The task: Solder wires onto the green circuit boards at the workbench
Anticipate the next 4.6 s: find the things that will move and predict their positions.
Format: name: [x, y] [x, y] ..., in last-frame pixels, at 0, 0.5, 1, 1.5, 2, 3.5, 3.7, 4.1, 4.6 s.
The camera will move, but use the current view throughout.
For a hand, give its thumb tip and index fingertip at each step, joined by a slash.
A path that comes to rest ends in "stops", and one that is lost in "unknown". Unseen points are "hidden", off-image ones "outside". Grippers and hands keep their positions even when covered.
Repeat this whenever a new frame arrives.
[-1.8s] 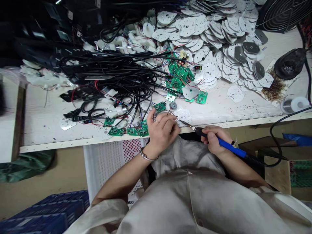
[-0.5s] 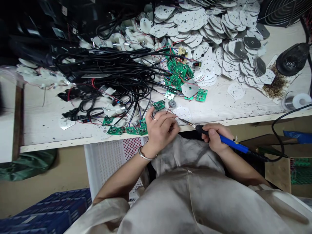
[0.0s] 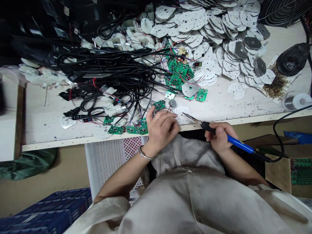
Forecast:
blue-handled soldering iron: [226, 136] [256, 122] [249, 99] [252, 107] [199, 122] [230, 136] [228, 133] [223, 133] [224, 132]
white LED plate: [236, 90] [236, 90] [238, 90] [234, 97] [188, 118] [191, 116] stops
left hand: [174, 122]/[175, 123] [174, 122]/[176, 123] [176, 122]/[177, 123] [178, 104]/[175, 99] [177, 99]/[175, 96] [179, 118]/[181, 119] stops
right hand: [217, 128]/[209, 127] [249, 112]/[250, 103] [232, 101]/[242, 88] [231, 107]/[245, 96] [186, 122]/[191, 114] [221, 126]/[209, 124] [216, 124]/[207, 124] [211, 125]/[202, 124] [211, 124]/[202, 123]

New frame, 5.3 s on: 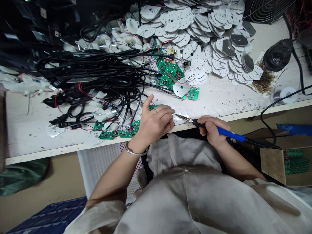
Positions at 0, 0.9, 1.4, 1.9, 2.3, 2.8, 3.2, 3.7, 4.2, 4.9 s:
blue-handled soldering iron: [218, 130] [230, 129] [229, 127] [227, 128] [222, 130] [221, 130] [223, 128] [225, 128] [228, 130] [228, 131]
left hand: [171, 117]/[175, 119] [171, 117]/[174, 119] [173, 124]/[175, 124] [174, 118]/[173, 122] [174, 117]/[174, 120] [174, 116]/[174, 120] [173, 116]/[174, 121] [174, 116]/[174, 120] [107, 105]/[112, 106] [30, 101]/[33, 95]
right hand: [206, 122]/[197, 122] [220, 119]/[208, 118] [221, 117]/[210, 116] [217, 119]/[208, 118] [209, 121]/[200, 122] [208, 121]/[200, 122] [211, 118]/[201, 119] [218, 123]/[217, 114] [223, 124]/[225, 113] [220, 126]/[222, 113]

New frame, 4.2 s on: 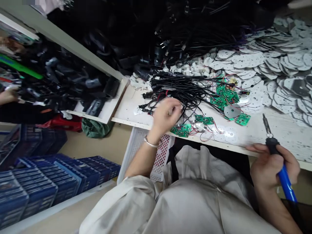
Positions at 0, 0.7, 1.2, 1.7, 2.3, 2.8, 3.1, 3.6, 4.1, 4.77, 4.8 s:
blue-handled soldering iron: [281, 168] [280, 169] [271, 164] [271, 162] [283, 171] [280, 168] [278, 165] [279, 164] [269, 156] [245, 136] [244, 136]
white LED plate: [229, 135] [229, 135] [229, 135] [229, 135] [229, 135] [229, 135] [229, 135] [229, 135] [229, 135] [236, 133] [236, 133]
small wired motor with white cap: hidden [147, 90] [171, 94] [183, 105] hidden hidden hidden hidden hidden [219, 124] [219, 124]
left hand: [179, 106]/[179, 107] [142, 92]/[143, 89] [169, 90]/[168, 88] [191, 90]/[189, 88] [229, 129]/[228, 131] [231, 127]/[231, 129] [229, 127]/[231, 129] [230, 127]/[231, 130] [231, 128]/[232, 129] [215, 139]/[219, 138] [217, 140]/[219, 139]
right hand: [277, 158]/[280, 148] [271, 159]/[277, 147] [262, 153]/[267, 146] [261, 152]/[263, 144] [275, 159]/[268, 151] [271, 153]/[257, 148] [269, 151]/[255, 146] [268, 148]/[257, 145] [255, 148]/[262, 138] [234, 132]/[241, 124] [235, 132]/[241, 124]

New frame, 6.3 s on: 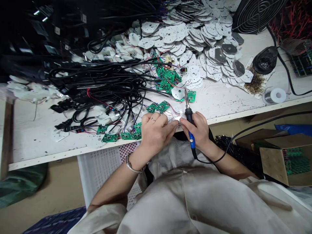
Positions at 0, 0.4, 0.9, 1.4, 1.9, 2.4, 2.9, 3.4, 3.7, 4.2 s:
blue-handled soldering iron: [191, 132] [192, 132] [201, 126] [221, 133] [220, 131] [224, 131] [239, 124] [250, 82] [252, 82] [254, 82]
white LED plate: [181, 115] [183, 115] [186, 116] [186, 115] [186, 115] [186, 115] [186, 115] [177, 117] [173, 118] [176, 117]
left hand: [177, 124]/[177, 123] [181, 125]/[182, 124] [179, 117]/[181, 118] [178, 118]/[181, 119] [178, 118]/[181, 119] [178, 117]/[180, 118] [177, 118]/[179, 118] [168, 122]/[170, 119] [166, 123]/[166, 121] [170, 120]/[170, 116]
right hand: [184, 124]/[180, 120] [184, 125]/[181, 123] [194, 126]/[195, 114] [212, 122]/[204, 124] [210, 121]/[203, 124] [215, 121]/[207, 123] [236, 112]/[227, 109] [243, 80]/[247, 70] [244, 82]/[249, 70] [245, 87]/[250, 71]

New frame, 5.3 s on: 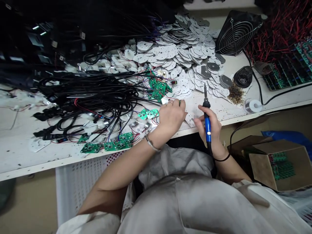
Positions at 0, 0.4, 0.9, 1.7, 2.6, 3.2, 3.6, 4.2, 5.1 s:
blue-handled soldering iron: [207, 120] [200, 121] [211, 121] [252, 111] [226, 132] [218, 133] [219, 133] [219, 130] [200, 128]
white LED plate: [192, 120] [191, 118] [188, 118] [188, 118] [188, 118] [188, 118] [188, 118] [188, 118] [185, 122]
left hand: [185, 113]/[182, 106] [174, 127]/[177, 126] [173, 132]/[176, 131] [166, 130]/[166, 135] [180, 117]/[181, 119] [180, 117]/[182, 117] [181, 117]/[182, 117] [186, 121]/[185, 121] [182, 123]/[182, 123]
right hand: [196, 119]/[201, 108] [193, 124]/[190, 112] [204, 117]/[204, 108] [252, 99]/[246, 98] [218, 123]/[209, 123] [209, 125]/[202, 126] [211, 124]/[203, 125] [213, 122]/[209, 118] [193, 125]/[191, 119]

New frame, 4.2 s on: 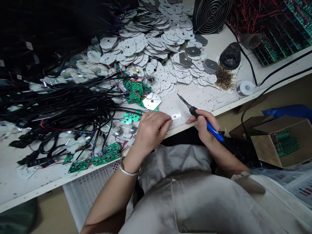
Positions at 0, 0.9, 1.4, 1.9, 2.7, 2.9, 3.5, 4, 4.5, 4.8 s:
blue-handled soldering iron: [207, 125] [187, 126] [211, 128] [208, 129] [201, 124] [190, 127] [194, 126] [191, 128] [189, 128] [187, 125]
small wired motor with white cap: hidden hidden hidden hidden hidden hidden hidden outside outside [103, 113]
left hand: [171, 121]/[171, 120] [169, 122]/[170, 123] [168, 122]/[170, 123] [169, 122]/[170, 123] [169, 122]/[170, 123] [171, 124]/[170, 125] [29, 133]/[46, 128] [3, 121]/outside outside [71, 98]/[75, 97]
right hand: [200, 117]/[195, 112] [179, 123]/[176, 117] [201, 120]/[194, 122] [197, 122]/[191, 124] [192, 122]/[191, 113] [184, 126]/[180, 118] [185, 125]/[185, 116] [183, 126]/[183, 118] [182, 125]/[180, 120] [181, 123]/[178, 117]

